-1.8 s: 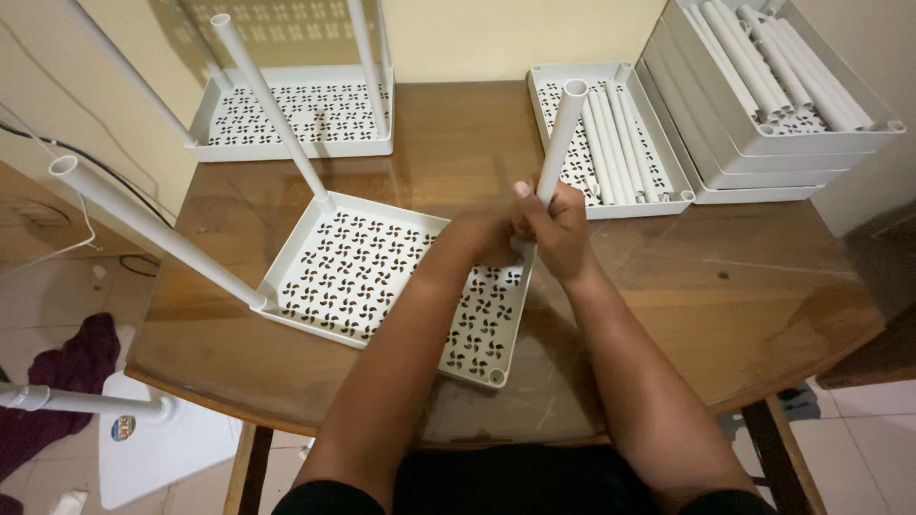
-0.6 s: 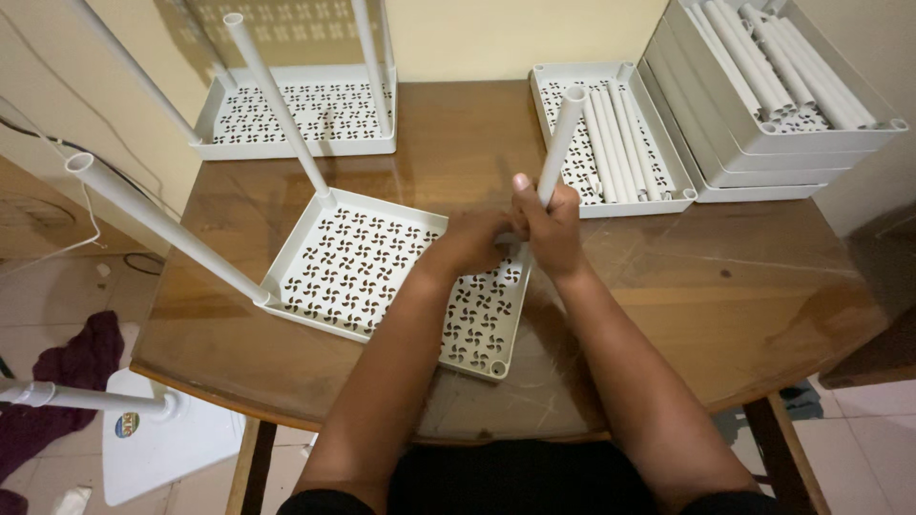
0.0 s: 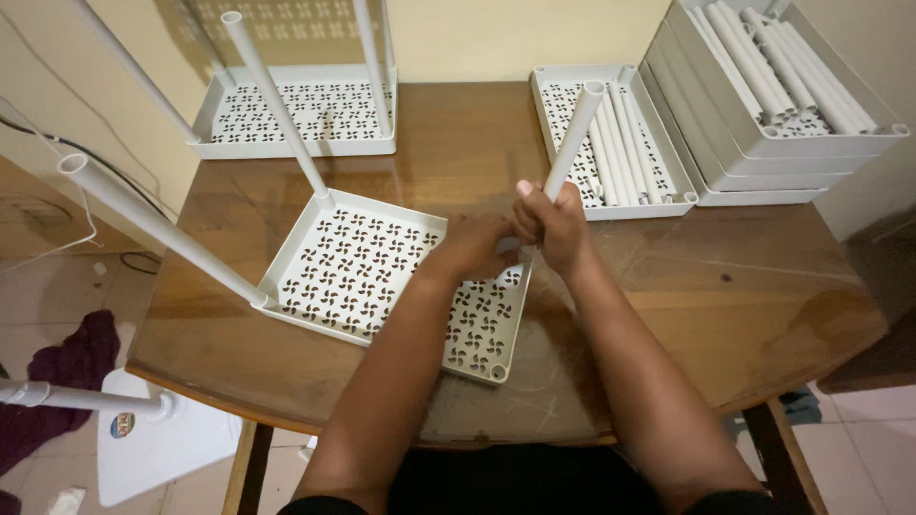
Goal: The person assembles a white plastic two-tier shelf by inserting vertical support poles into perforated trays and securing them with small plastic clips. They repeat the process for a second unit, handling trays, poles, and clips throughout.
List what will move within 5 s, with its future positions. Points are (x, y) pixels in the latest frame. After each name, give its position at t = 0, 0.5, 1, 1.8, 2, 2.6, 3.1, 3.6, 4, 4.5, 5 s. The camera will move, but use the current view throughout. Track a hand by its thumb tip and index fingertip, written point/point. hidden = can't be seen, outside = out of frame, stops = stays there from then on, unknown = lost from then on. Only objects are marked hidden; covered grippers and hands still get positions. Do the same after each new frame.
white plastic support pole: hidden hidden hidden hidden hidden hidden hidden hidden (603, 138) (598, 138) (601, 71)
right hand: (528, 185)/(544, 215) (546, 183)/(536, 174) (532, 161)/(537, 200) (541, 164)/(547, 192) (540, 165)/(535, 174) (541, 158)/(543, 194) (537, 166)/(546, 188) (577, 175)/(586, 176) (602, 196)/(621, 196) (603, 189)/(622, 191) (613, 148)/(619, 155)

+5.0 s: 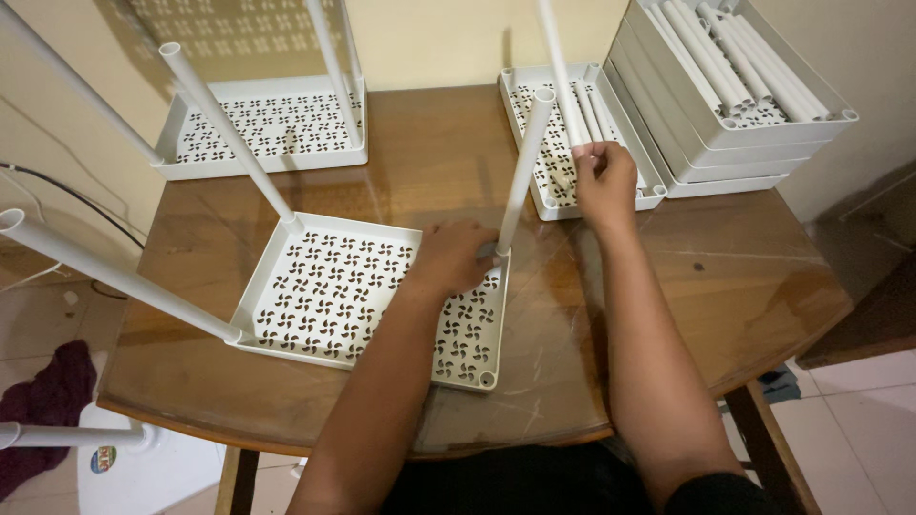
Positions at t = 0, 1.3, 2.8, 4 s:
white perforated tray with upright poles: (374, 299) (372, 281) (370, 271) (368, 271)
white plastic support pole: (561, 74) (614, 119) (544, 185) (519, 189)
left hand: (498, 262)/(501, 242) (517, 271)/(500, 243) (492, 242)/(483, 208) (493, 243)/(484, 212)
right hand: (578, 148)/(585, 155) (535, 176)/(561, 136) (518, 180)/(526, 226) (505, 203)/(499, 203)

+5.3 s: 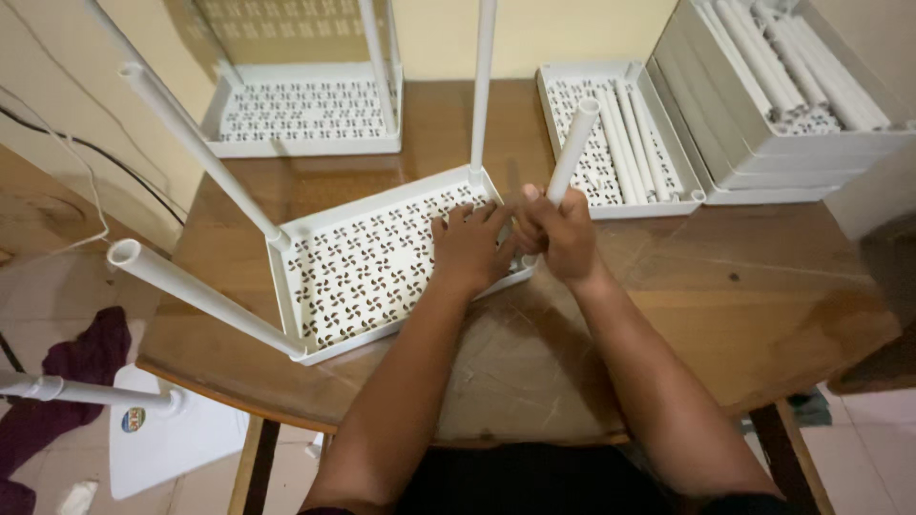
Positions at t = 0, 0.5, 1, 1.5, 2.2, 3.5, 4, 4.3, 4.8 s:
small white plastic hook clip: hidden hidden hidden hidden hidden hidden hidden (588, 207) (595, 182)
left hand: (517, 241)/(509, 206) (518, 244)/(512, 209) (510, 252)/(510, 211) (513, 260)/(510, 213) (514, 258)/(510, 215) (517, 255)/(516, 221) (517, 256)/(518, 220) (517, 257)/(517, 219) (514, 247)/(495, 197)
right hand: (534, 191)/(544, 223) (538, 206)/(532, 213) (517, 219)/(512, 234) (504, 227)/(504, 233) (528, 220)/(513, 226) (600, 200)/(600, 194) (607, 196)/(611, 185) (590, 212)/(598, 199) (597, 185)/(601, 180)

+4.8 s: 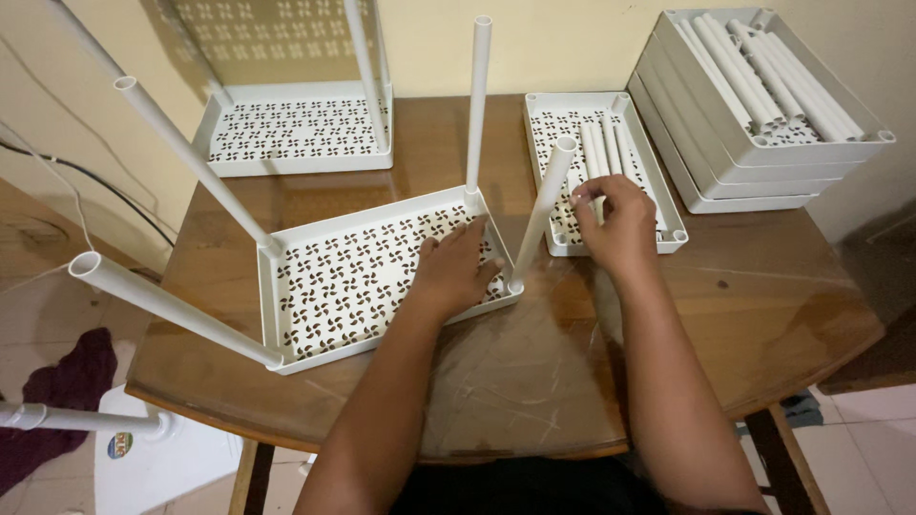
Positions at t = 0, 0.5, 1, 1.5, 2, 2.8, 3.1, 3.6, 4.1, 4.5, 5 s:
white perforated tray with upright poles: (386, 276) (386, 276) (389, 272) (412, 241) stops
small white plastic hook clip: (577, 199) (620, 177) (533, 245) (500, 265) (506, 279) (504, 280) (503, 282) stops
left hand: (501, 263)/(482, 215) (477, 308)/(470, 285) (461, 317)/(474, 296) (470, 293)/(467, 275) stops
right hand: (579, 201)/(583, 197) (601, 198)/(615, 198) (516, 253)/(531, 238) (499, 271)/(492, 259) (507, 278)/(500, 265) (502, 278)/(497, 267) (500, 276)/(498, 271) (503, 281)/(499, 273) (502, 277)/(496, 264) (608, 226)/(601, 248) (649, 231)/(655, 217)

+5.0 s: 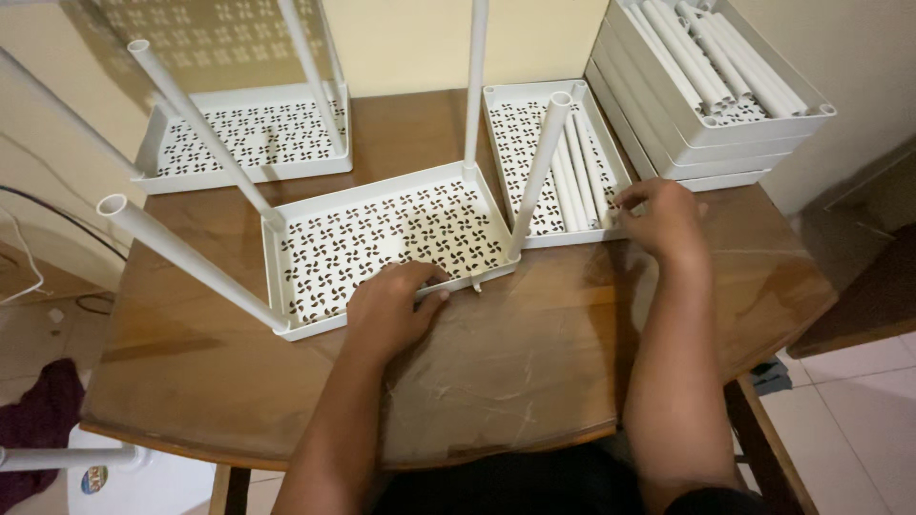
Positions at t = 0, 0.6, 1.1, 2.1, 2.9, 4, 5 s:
small white plastic hook clip: (614, 216) (613, 214) (616, 143) (336, 306) (328, 318) (334, 319) (333, 324)
left hand: (445, 296)/(441, 281) (444, 297)/(440, 284) (445, 294)/(441, 281) (341, 307)/(343, 285) (331, 317)/(330, 295) (334, 319)/(333, 314) (309, 327)/(320, 286)
right hand: (618, 217)/(623, 202) (617, 209)/(616, 202) (623, 162)/(629, 162) (409, 300)/(406, 280) (411, 301)/(411, 293) stops

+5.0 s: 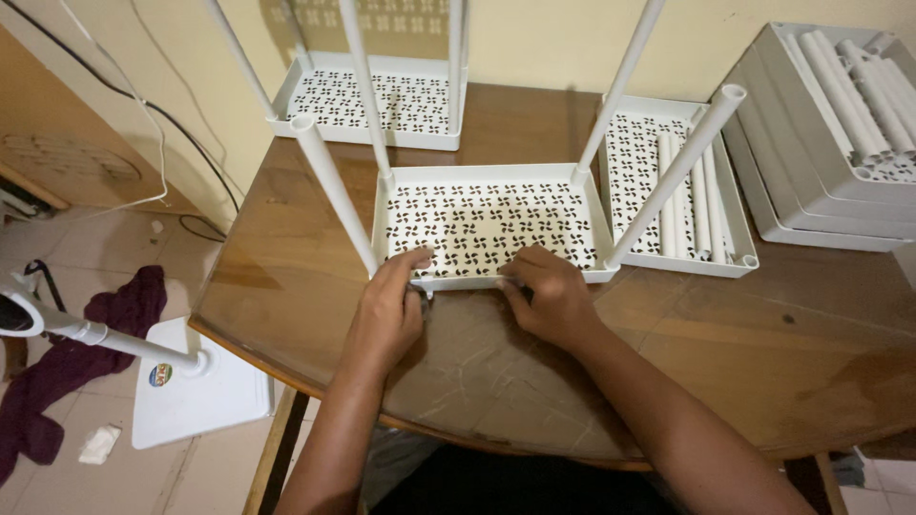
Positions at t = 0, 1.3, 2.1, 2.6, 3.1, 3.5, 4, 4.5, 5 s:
small white plastic hook clip: hidden hidden hidden (639, 250) (679, 236) (750, 241) hidden hidden hidden
left hand: (404, 287)/(424, 251) (540, 288)/(546, 273) (526, 290)/(535, 274) stops
right hand: (503, 281)/(507, 275) (652, 220)/(656, 212) (626, 274)/(624, 271) (649, 263)/(638, 250) (685, 254)/(673, 224) (742, 247)/(737, 240) (743, 262)/(742, 257) (739, 277)/(743, 267) (761, 224)/(765, 228)

